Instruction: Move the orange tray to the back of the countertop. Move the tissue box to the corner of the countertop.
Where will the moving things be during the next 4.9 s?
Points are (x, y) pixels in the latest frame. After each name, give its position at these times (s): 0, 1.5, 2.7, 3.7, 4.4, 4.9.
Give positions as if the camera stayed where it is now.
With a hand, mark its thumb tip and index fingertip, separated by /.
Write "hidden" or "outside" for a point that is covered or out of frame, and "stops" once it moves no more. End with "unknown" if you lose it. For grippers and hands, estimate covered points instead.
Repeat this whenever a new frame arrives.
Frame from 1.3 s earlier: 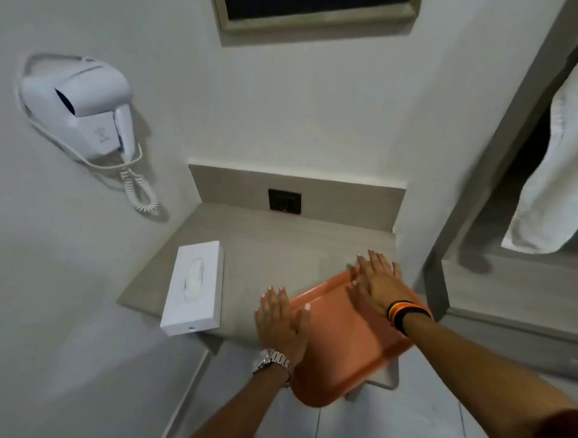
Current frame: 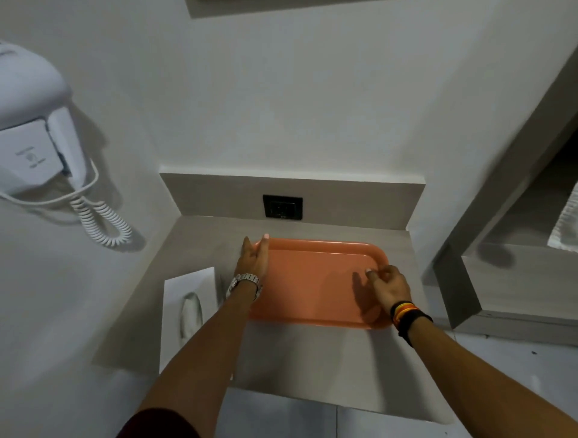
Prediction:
orange plastic tray: (316, 283) (309, 254) stops
white tissue box: (190, 319) (190, 319) (192, 311) (177, 258) (173, 259) (175, 238)
left hand: (266, 234)/(246, 236) (280, 293)/(259, 270) (147, 328)/(159, 328) (140, 265)/(144, 271) (192, 302)/(166, 287) (188, 273)/(157, 263)
right hand: (368, 269)/(379, 268) (340, 306)/(354, 277) (190, 338)/(213, 310) (170, 269)/(187, 259) (224, 335)/(229, 308) (224, 334)/(227, 307)

